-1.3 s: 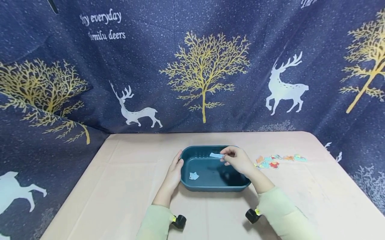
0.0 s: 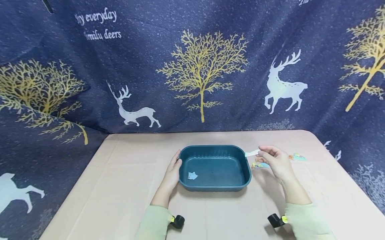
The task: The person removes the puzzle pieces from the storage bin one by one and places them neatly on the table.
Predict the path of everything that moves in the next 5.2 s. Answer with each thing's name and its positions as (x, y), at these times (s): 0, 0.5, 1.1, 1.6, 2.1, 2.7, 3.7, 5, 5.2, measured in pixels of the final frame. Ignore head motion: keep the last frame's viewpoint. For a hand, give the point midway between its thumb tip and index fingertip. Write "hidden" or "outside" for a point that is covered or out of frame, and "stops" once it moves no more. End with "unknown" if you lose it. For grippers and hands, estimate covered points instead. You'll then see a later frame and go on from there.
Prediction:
long light blue puzzle strip: (252, 153) (267, 151) (282, 153) (285, 160) (285, 163) stops
right hand: (259, 150) (274, 148) (290, 150) (293, 157) (294, 161) (296, 161) (283, 152) (227, 151) (218, 154)

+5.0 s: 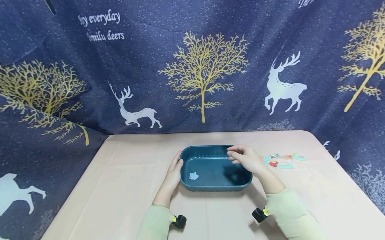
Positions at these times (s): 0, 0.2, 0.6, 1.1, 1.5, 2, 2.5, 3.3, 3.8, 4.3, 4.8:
star-like light blue puzzle piece: (193, 176) (193, 176) (193, 176) (193, 176) (193, 176) (193, 176) (194, 175) (199, 169) (208, 163) (216, 157) (224, 153)
right hand: (228, 151) (219, 154) (207, 160) (196, 166) (195, 173) (193, 176) (196, 175) (201, 168) (209, 163) (217, 158) (226, 153)

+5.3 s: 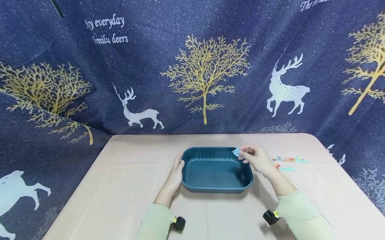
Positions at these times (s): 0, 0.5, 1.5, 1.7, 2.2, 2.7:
star-like light blue puzzle piece: (236, 152) (248, 152) (274, 159) (283, 159) (298, 161) (302, 166)
right hand: (239, 152) (250, 151) (279, 158) (285, 159) (302, 162) (306, 168)

